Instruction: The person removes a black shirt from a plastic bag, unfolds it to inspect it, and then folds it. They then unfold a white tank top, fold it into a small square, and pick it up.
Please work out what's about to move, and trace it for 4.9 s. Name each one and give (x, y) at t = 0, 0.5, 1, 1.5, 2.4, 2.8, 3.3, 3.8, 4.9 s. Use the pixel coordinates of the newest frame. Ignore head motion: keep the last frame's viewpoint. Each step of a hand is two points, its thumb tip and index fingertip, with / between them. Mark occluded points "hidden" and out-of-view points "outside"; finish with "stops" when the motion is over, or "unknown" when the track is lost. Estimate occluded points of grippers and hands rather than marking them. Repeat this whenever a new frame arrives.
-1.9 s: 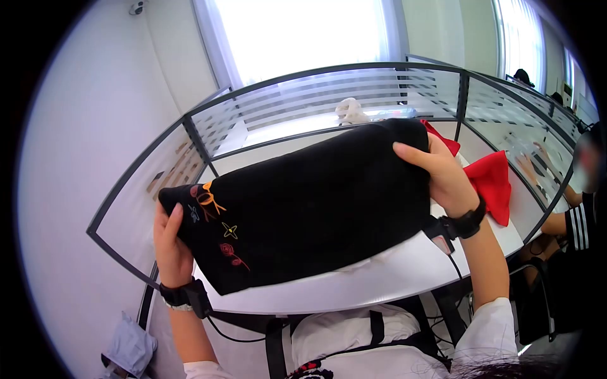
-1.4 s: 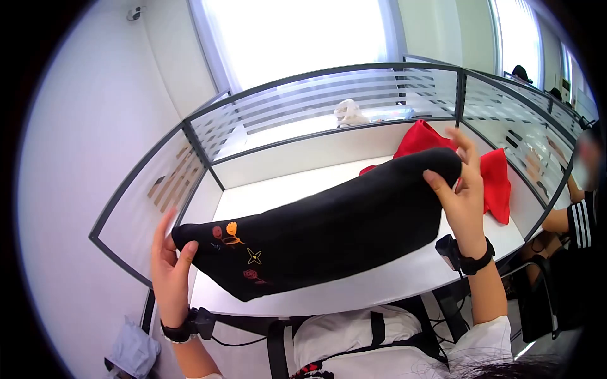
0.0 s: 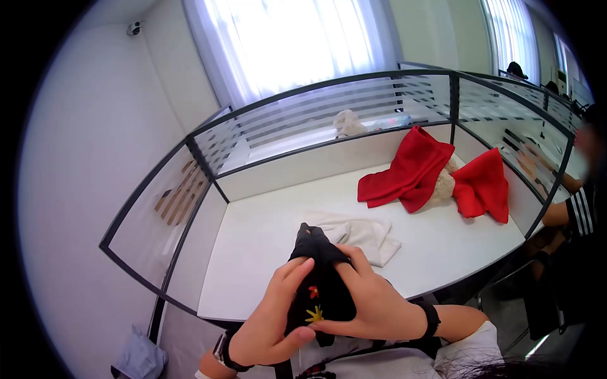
black embroidered shirt: (320, 282) (362, 277) hidden hidden hidden hidden hidden hidden hidden
white printed tank top: (358, 237) (358, 237) (358, 237) (358, 237) (358, 237) (358, 237) (333, 249) (331, 263) (308, 286)
left hand: (323, 327)/(310, 258) (305, 350)/(305, 320) (202, 307)/(212, 304) (209, 308)/(220, 304) (253, 288)/(262, 289) (309, 274)/(300, 259) (309, 275)/(306, 255) (299, 265)/(297, 253) (278, 275)/(281, 264)
right hand: (316, 321)/(327, 249) (400, 253)/(393, 223) unknown

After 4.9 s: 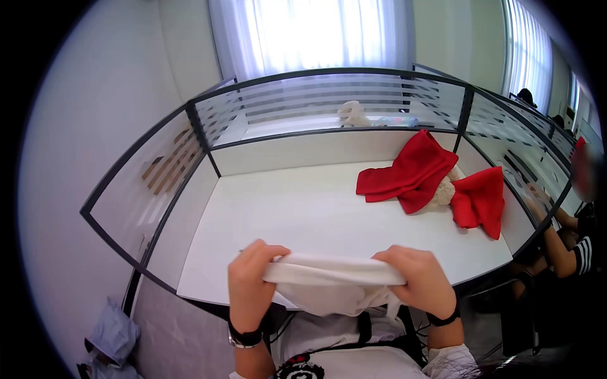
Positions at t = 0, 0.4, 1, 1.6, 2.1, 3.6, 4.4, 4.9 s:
white printed tank top: (334, 281) (335, 284) (335, 241) (335, 238) (334, 234) (343, 245) (346, 249) (345, 251)
left hand: (277, 261)/(282, 251) (215, 253)/(215, 245) (291, 241)/(294, 234) (373, 313)/(378, 302) (345, 295)/(359, 283) (236, 245)/(242, 241) (259, 255)/(250, 252) (235, 243)/(238, 236)
right hand: (389, 275)/(379, 256) (456, 276)/(438, 254) (397, 267)/(387, 246) (404, 249)/(400, 233) (401, 238)/(403, 231) (467, 213)/(458, 182) (456, 222)/(459, 195) (442, 233)/(441, 196)

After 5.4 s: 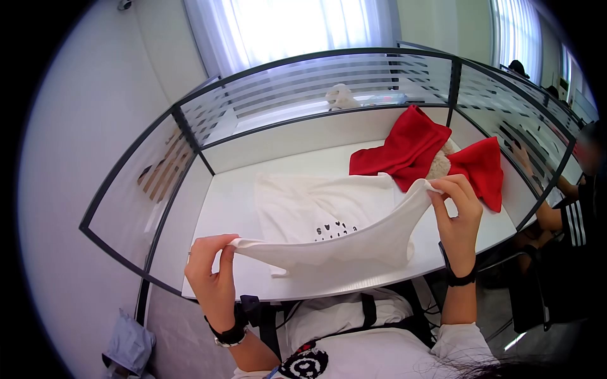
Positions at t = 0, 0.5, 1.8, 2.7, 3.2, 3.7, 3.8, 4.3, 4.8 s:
white printed tank top: (332, 235) (333, 235) (331, 236) (330, 238) (329, 238) (329, 239) (329, 239) (336, 240) (295, 357)
left hand: (230, 241)/(229, 235) (226, 242)/(230, 237) (226, 244)/(228, 237) (236, 246)/(238, 240) (228, 242)/(224, 244) (231, 242)/(229, 239) (234, 243)/(232, 238) (207, 244)/(202, 245) (35, 247)/(48, 228)
right hand: (433, 191)/(433, 182) (434, 193)/(442, 188) (432, 194)/(432, 187) (427, 205)/(421, 201) (422, 205)/(429, 198) (432, 206)/(425, 199) (430, 207)/(424, 199) (469, 185)/(454, 176) (583, 117)/(566, 85)

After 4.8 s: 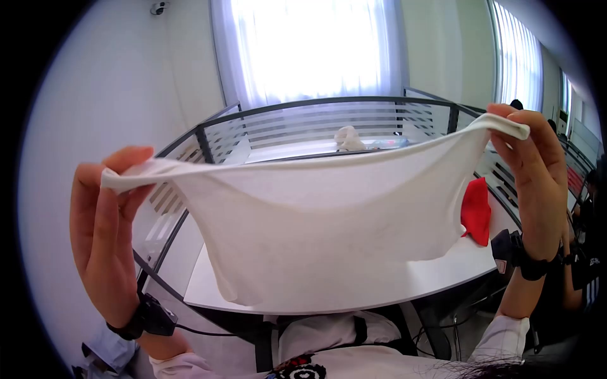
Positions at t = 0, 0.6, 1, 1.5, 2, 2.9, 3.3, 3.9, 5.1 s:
white printed tank top: (321, 227) (234, 201) (298, 235) (361, 262) (360, 259) (347, 262) (344, 262) (344, 263) (353, 260)
larger dark red garment: (396, 186) (396, 186) (396, 186) (396, 186) (396, 186) (396, 186) (434, 185) (427, 190) (427, 190)

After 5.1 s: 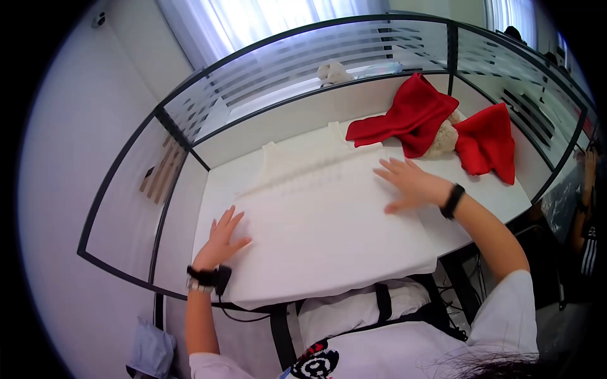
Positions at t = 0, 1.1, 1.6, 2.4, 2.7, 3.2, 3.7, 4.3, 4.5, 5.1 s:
white printed tank top: (322, 218) (316, 229) (314, 242) (316, 243) (312, 237) (314, 206) (314, 204) (315, 208) (313, 206) (318, 217)
left hand: (250, 239)/(241, 211) (231, 313)/(236, 304) (226, 328)/(226, 325) (205, 327)/(205, 323) (186, 283)/(187, 282) (225, 207)/(224, 206) (229, 266)/(233, 266) (236, 267)/(235, 268) (232, 265)/(231, 267) (229, 272)/(235, 278)
right hand: (387, 210)/(378, 166) (439, 256)/(432, 256) (457, 262)/(446, 258) (463, 258)/(459, 252) (455, 207)/(450, 203) (397, 155)/(399, 162) (408, 194)/(414, 204) (419, 215)/(423, 220) (411, 208)/(419, 219) (426, 215)/(434, 217)

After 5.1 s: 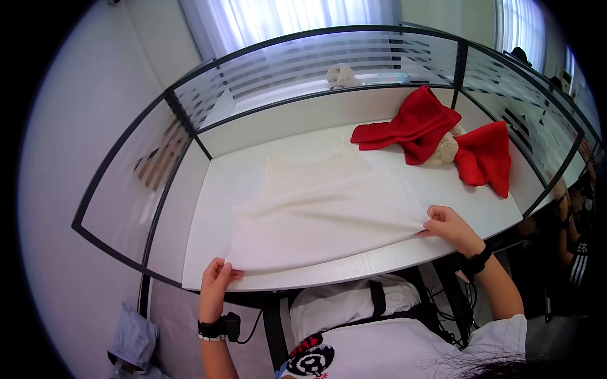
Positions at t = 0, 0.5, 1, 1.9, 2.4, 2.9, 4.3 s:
white printed tank top: (322, 210) (324, 218) (326, 224) (329, 227) (331, 227) (329, 227) (334, 262)
left hand: (228, 259)/(232, 266) (229, 264)/(224, 276) (228, 278)/(220, 277) (274, 284)/(263, 227) (278, 298)/(265, 260) (255, 287)/(252, 259) (219, 312)/(220, 310)
right hand: (424, 218)/(431, 220) (429, 231)/(439, 234) (438, 246)/(446, 246) (386, 232)/(394, 197) (404, 278)/(401, 238) (418, 265)/(408, 236) (472, 255)/(465, 250)

